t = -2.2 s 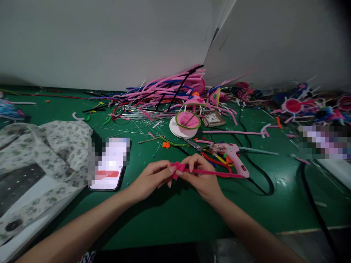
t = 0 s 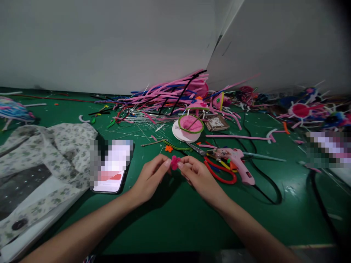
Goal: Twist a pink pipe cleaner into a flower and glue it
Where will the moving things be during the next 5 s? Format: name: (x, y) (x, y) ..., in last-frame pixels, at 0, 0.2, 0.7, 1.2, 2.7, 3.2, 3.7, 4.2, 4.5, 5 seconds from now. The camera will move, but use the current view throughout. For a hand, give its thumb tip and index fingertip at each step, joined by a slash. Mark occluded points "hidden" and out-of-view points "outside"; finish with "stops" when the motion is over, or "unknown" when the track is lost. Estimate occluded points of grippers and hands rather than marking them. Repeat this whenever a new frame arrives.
pink pipe cleaner flower: (175, 163) (176, 163) (175, 163) (170, 164) (172, 169) (172, 171) (170, 172) (175, 183) (169, 171) (176, 176)
left hand: (170, 161)/(170, 172) (173, 164)/(173, 172) (176, 167)/(178, 170) (174, 166)/(174, 181) (177, 175)/(176, 187) (175, 176)/(172, 184) (172, 178)/(168, 190) (176, 189)/(168, 201) (170, 176)/(161, 186) (178, 175)/(175, 190)
right hand: (177, 161)/(179, 166) (178, 161)/(179, 167) (179, 162)/(179, 167) (179, 172)/(173, 171) (180, 172)/(178, 175) (179, 175)/(176, 180) (178, 179)/(174, 174) (181, 179)/(177, 184) (195, 186)/(196, 187) (180, 173)/(173, 173)

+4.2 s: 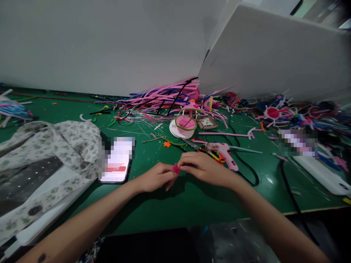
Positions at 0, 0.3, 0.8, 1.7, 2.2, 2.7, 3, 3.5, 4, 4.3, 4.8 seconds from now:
pink pipe cleaner flower: (176, 169) (171, 159) (177, 163) (172, 154) (172, 154) (170, 151) (168, 149) (168, 151) (168, 153) (167, 148) (174, 151)
red and yellow scissors: (208, 153) (208, 153) (208, 153) (208, 153) (208, 153) (210, 156) (211, 163) (194, 166) (192, 167) (195, 163) (195, 159)
pink hot glue gun: (223, 150) (223, 150) (223, 150) (222, 151) (233, 140) (228, 141) stops
left hand: (177, 174)/(170, 184) (172, 163)/(165, 171) (178, 162)/(176, 175) (173, 153)/(168, 165) (174, 152)/(169, 163) (171, 150)/(168, 161) (169, 149)/(169, 159) (170, 151)/(170, 161) (171, 151)/(170, 161) (169, 148)/(167, 158) (173, 153)/(176, 163)
right hand: (181, 165)/(177, 171) (193, 168)/(194, 168) (180, 160)/(175, 160) (225, 159)/(227, 159) (226, 149)/(226, 144) (221, 164)/(216, 159) (206, 170)/(214, 164) (188, 173)/(198, 166) (185, 173)/(196, 170) (188, 168)/(197, 164) (203, 153)/(199, 150)

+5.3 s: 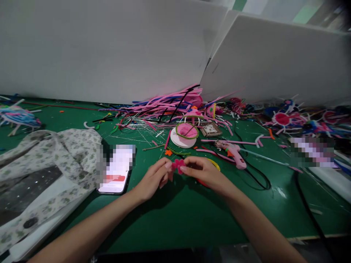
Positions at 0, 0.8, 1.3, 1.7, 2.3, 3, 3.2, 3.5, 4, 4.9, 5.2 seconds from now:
pink pipe cleaner flower: (178, 166) (171, 163) (166, 156) (170, 156) (171, 156) stops
pink hot glue gun: (233, 151) (233, 151) (233, 151) (230, 149) (234, 140) (198, 153) (198, 152) (200, 152) stops
left hand: (171, 163)/(172, 174) (170, 162)/(169, 169) (164, 155)/(166, 156) (167, 157)/(167, 161) (169, 160)/(168, 160) (170, 162)/(170, 161) (170, 162)/(171, 161) stops
right hand: (179, 168)/(181, 171) (197, 165)/(189, 161) (185, 180)/(183, 160) (223, 151)/(231, 151) (226, 148)/(240, 143) (197, 162)/(206, 156) (198, 161)/(207, 157) (201, 161)/(209, 159) (203, 161)/(212, 163) (198, 162)/(213, 161) (200, 161)/(213, 164)

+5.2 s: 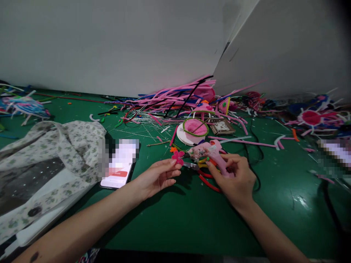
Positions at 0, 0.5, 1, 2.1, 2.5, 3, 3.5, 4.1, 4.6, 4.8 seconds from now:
pink pipe cleaner flower: (178, 157) (179, 157) (178, 157) (180, 158) (184, 162) (183, 167) (184, 170) (183, 172) (185, 171) (186, 168)
pink hot glue gun: (212, 151) (212, 151) (214, 151) (222, 153) stops
left hand: (176, 161)/(177, 163) (178, 161)/(177, 163) (178, 161)/(175, 163) (182, 166)/(178, 166) (185, 172)/(181, 155) (183, 174)/(185, 162) (181, 173)/(187, 165) (180, 176)/(189, 169) (183, 174)/(187, 164) (183, 170)/(185, 167)
right hand: (209, 163)/(225, 167) (213, 162)/(227, 171) (215, 162)/(229, 172) (187, 166)/(186, 165) (192, 166)/(202, 165) (191, 165)/(205, 164) (189, 168)/(203, 163) (189, 169)/(203, 165) (190, 168)/(207, 164) (191, 165)/(210, 165)

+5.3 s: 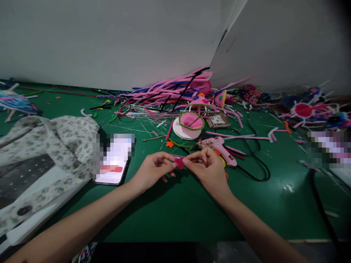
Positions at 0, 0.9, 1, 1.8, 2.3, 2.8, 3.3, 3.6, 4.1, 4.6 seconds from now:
pink pipe cleaner flower: (179, 162) (181, 160) (182, 159) (190, 168) (190, 178) (192, 182) (193, 181) (192, 182) (193, 180) (190, 176)
small box of white beads: (217, 120) (217, 120) (217, 120) (217, 120) (217, 120) (219, 123) (220, 124) (222, 121) (229, 116) (214, 100)
left hand: (179, 164)/(177, 162) (178, 162)/(177, 158) (179, 164)/(178, 158) (185, 138)/(181, 134) (238, 104)/(240, 102) (225, 125)/(225, 120) (219, 128)/(222, 123) (215, 127)/(217, 125) (223, 121)/(226, 120) (204, 113)/(200, 108)
right hand: (185, 158)/(204, 162) (187, 157)/(206, 163) (188, 156)/(207, 162) (196, 165)/(214, 173) (195, 176)/(215, 182) (196, 180)/(218, 185) (197, 178)/(218, 185) (196, 180)/(218, 186) (197, 177)/(220, 184) (195, 173)/(214, 180)

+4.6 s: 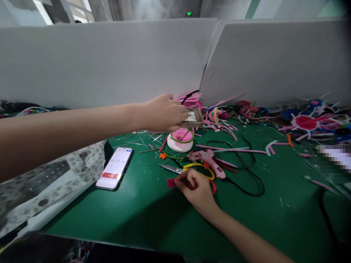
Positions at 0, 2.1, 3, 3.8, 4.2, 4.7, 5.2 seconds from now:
small box of white beads: (190, 118) (147, 134) stops
left hand: (180, 128)/(179, 124) (141, 128)/(145, 127) (141, 133)/(144, 129) (154, 137)/(153, 137) (153, 136)/(152, 137) (153, 135)/(152, 137) (152, 141)/(152, 143)
right hand: (177, 181)/(193, 187) (175, 182)/(188, 190) (175, 181)/(189, 190) (175, 181)/(189, 191) (176, 181)/(189, 191) (176, 181)/(189, 191) (176, 174)/(192, 181)

